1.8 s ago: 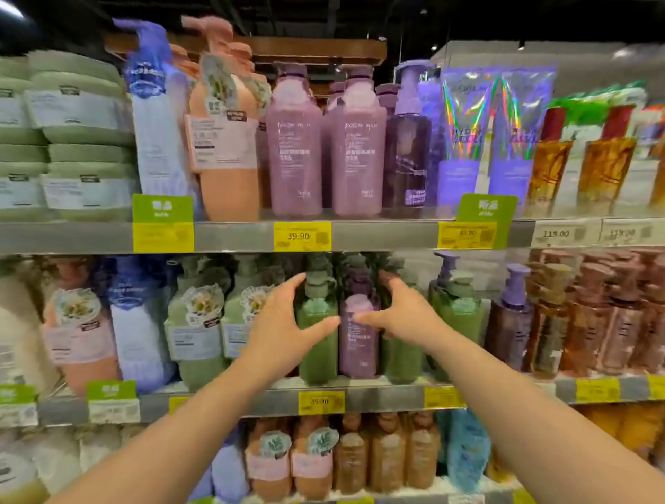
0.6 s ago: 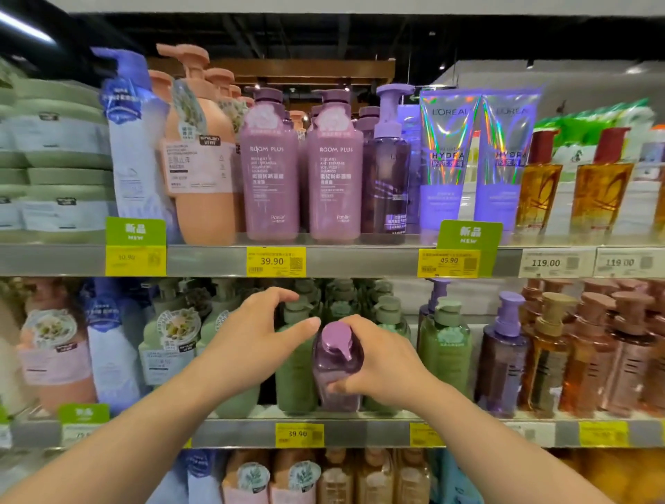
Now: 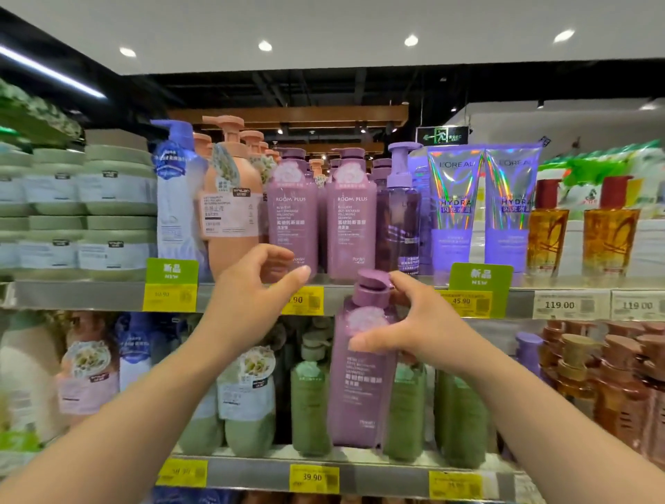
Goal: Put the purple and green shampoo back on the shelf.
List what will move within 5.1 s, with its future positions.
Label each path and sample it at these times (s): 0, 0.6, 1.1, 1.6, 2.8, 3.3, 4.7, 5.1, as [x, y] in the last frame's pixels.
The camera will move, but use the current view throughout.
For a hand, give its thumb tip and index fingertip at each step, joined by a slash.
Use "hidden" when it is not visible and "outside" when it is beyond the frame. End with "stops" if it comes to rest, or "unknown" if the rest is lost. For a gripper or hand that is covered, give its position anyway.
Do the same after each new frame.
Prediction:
mauve Room Plus shampoo bottle: [364, 366] [397, 303] [453, 303] [485, 303] [409, 214] [401, 219] stops
dark purple bottle with lilac pump: [399, 218] [399, 218] [399, 218] [403, 225] [347, 278] [345, 303] [437, 390] [448, 390]
green pump shampoo bottle: [460, 410] [460, 410] [460, 410] [460, 410] [460, 410] [460, 410] [474, 400] [508, 415]
left hand: [307, 269]/[298, 260] [372, 223]/[362, 212] [425, 196]/[405, 157] [435, 213]/[415, 179] [371, 263]/[365, 207] [369, 288]/[363, 231] [471, 394]/[460, 332] [485, 394]/[466, 335]
right hand: [350, 351]/[361, 298] [388, 272]/[390, 227] [450, 271]/[450, 232] [483, 263]/[481, 226] [396, 194]/[405, 154] [393, 187]/[407, 182] [448, 402]/[480, 360] [473, 426]/[504, 373]

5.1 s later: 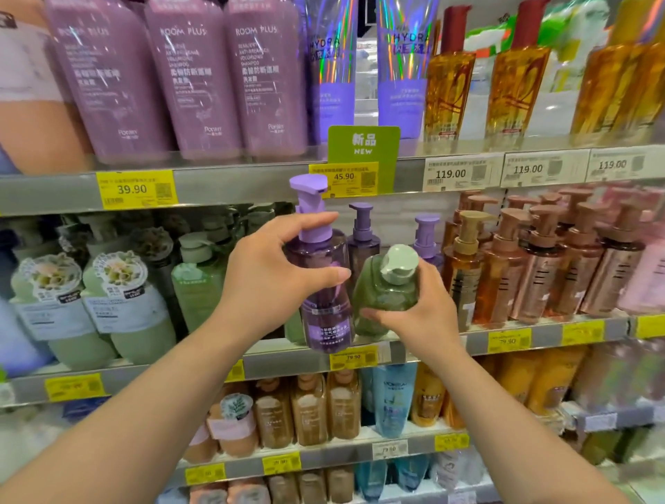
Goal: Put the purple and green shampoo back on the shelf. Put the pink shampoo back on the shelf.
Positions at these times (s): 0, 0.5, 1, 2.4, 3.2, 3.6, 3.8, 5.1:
dark purple bottle with lilac pump: [321, 275] [375, 281] [379, 286] [374, 281] stops
green pump shampoo bottle: [384, 293] [461, 284] [480, 283] [242, 291] [243, 291] [243, 291] [241, 298] [241, 298]
left hand: [353, 274]/[338, 213] [404, 279]/[394, 232] [406, 282]/[393, 246] [194, 282]/[201, 250] [176, 297]/[199, 255] [170, 297]/[185, 245] [139, 305]/[155, 255] outside
right hand: [359, 308]/[396, 255] [440, 305]/[482, 245] [460, 302]/[499, 242] [213, 313]/[236, 237] [217, 295]/[265, 262] [220, 288]/[268, 251] [219, 276]/[255, 244] outside

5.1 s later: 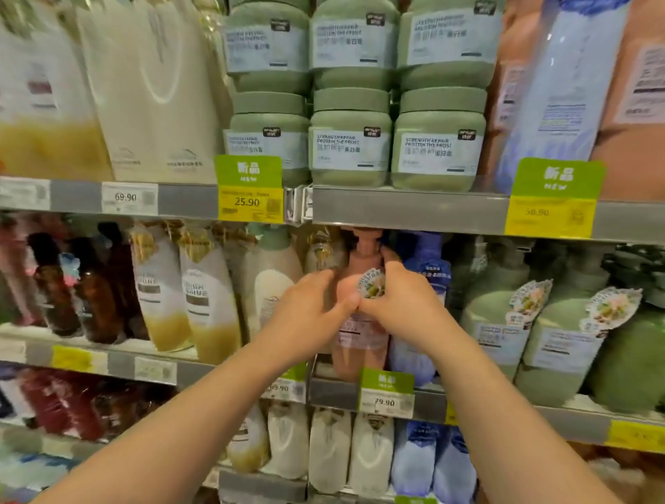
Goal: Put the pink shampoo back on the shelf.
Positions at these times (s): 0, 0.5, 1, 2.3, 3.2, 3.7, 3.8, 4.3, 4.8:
peach-pink pump shampoo bottle: [362, 310] [360, 309] [365, 313] [531, 248] outside outside outside outside outside
blue and white pump bottle: [561, 83] [561, 83] [561, 83] [561, 83] [575, 61] [558, 69] [559, 70] [572, 60] [580, 56]
left hand: [357, 293]/[334, 269] [370, 298]/[363, 273] [381, 311]/[375, 276] [605, 179]/[574, 139] [646, 16]/outside [606, 65]/[569, 33] [606, 63]/[571, 39] [609, 59]/[559, 18] [618, 61]/[560, 25]
right hand: [355, 297]/[379, 268] [358, 329]/[373, 286] [364, 343]/[386, 278] [544, 266]/[547, 212] outside outside outside outside outside

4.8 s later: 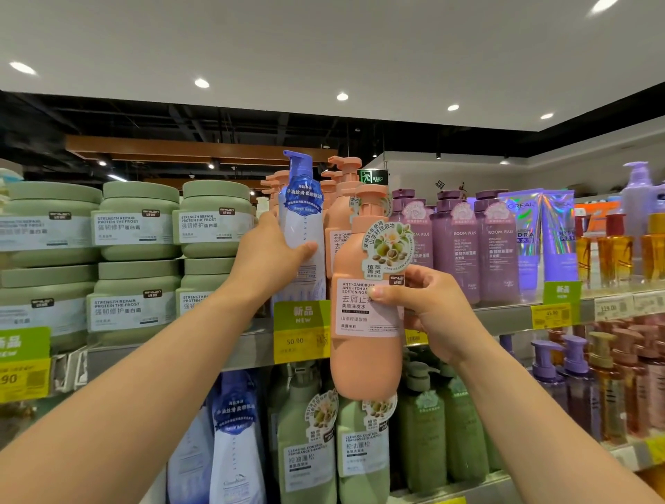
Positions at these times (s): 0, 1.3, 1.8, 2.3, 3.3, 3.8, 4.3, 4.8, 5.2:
peach-pink pump shampoo bottle: [368, 297] [313, 338] [250, 403] [248, 429] [245, 408] [276, 250] [289, 201] [292, 236] [292, 242]
blue and white pump bottle: [301, 234] [182, 281] [147, 451] [168, 460] [175, 462] stops
left hand: [315, 240]/[284, 217] [187, 307]/[154, 240] [148, 482]/[135, 409] [171, 499]/[158, 436] [194, 452]/[189, 387] [260, 268]/[257, 232] [283, 218]/[267, 175] [286, 242]/[269, 207] [287, 245]/[272, 224]
right hand: [370, 293]/[373, 274] [315, 348]/[315, 314] [244, 424]/[255, 382] [237, 459]/[252, 405] [236, 438]/[246, 385] [275, 263]/[296, 220] [284, 210]/[301, 174] [285, 237]/[306, 205] [282, 217]/[303, 205]

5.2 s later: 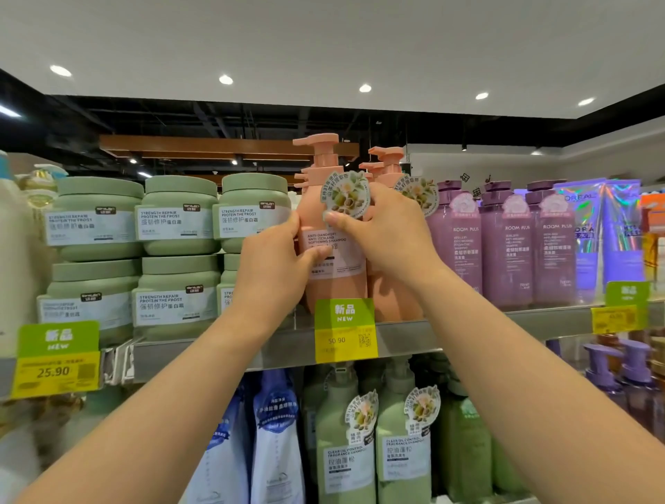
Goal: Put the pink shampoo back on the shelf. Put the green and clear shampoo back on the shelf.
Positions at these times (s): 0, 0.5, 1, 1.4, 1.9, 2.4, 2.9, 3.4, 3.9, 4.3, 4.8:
left hand: [331, 240]/[313, 219] [316, 244]/[315, 231] [289, 307]/[288, 283] [162, 443]/[165, 420] outside/[148, 503] outside outside outside outside outside outside
right hand: [326, 211]/[346, 198] [336, 224]/[358, 184] [346, 277]/[351, 256] [210, 409]/[208, 397] [199, 468]/[192, 462] outside outside outside outside outside outside

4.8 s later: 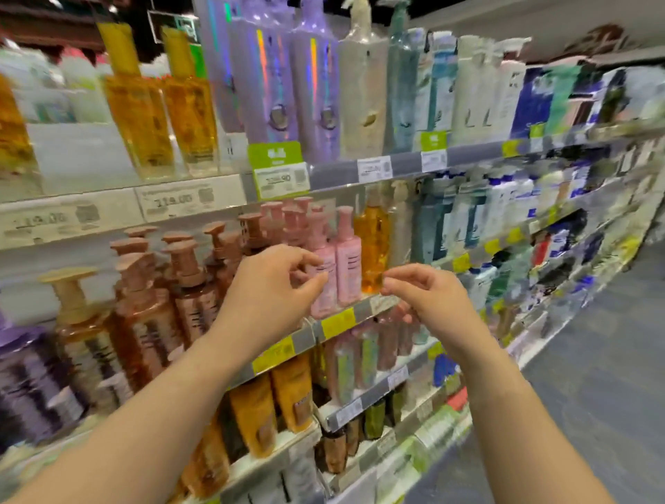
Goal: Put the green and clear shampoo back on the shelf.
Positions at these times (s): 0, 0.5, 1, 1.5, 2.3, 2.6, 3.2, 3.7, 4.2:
teal-green pump shampoo bottle: [426, 223] [426, 223] [426, 223] [430, 226] [448, 222] [457, 212] [466, 176] [464, 147] [461, 136]
clear cream pump shampoo bottle: [362, 85] [362, 85] [362, 85] [362, 85] [362, 85] [362, 85] [362, 85] [366, 91] [376, 83]
left hand: [323, 276]/[322, 266] [446, 246]/[442, 240] [457, 204]/[450, 193] [441, 197]/[431, 193] [462, 197]/[454, 200] [470, 189]/[465, 191] [426, 55]/[406, 47] [409, 36]/[353, 39] [417, 28]/[354, 14]
right hand: [384, 282]/[382, 278] [496, 269]/[492, 265] [486, 223]/[485, 220] [437, 215]/[431, 195] [455, 226]/[447, 204] [468, 217]/[455, 195] [477, 160]/[465, 141] [472, 128]/[463, 114] [468, 112]/[460, 102]

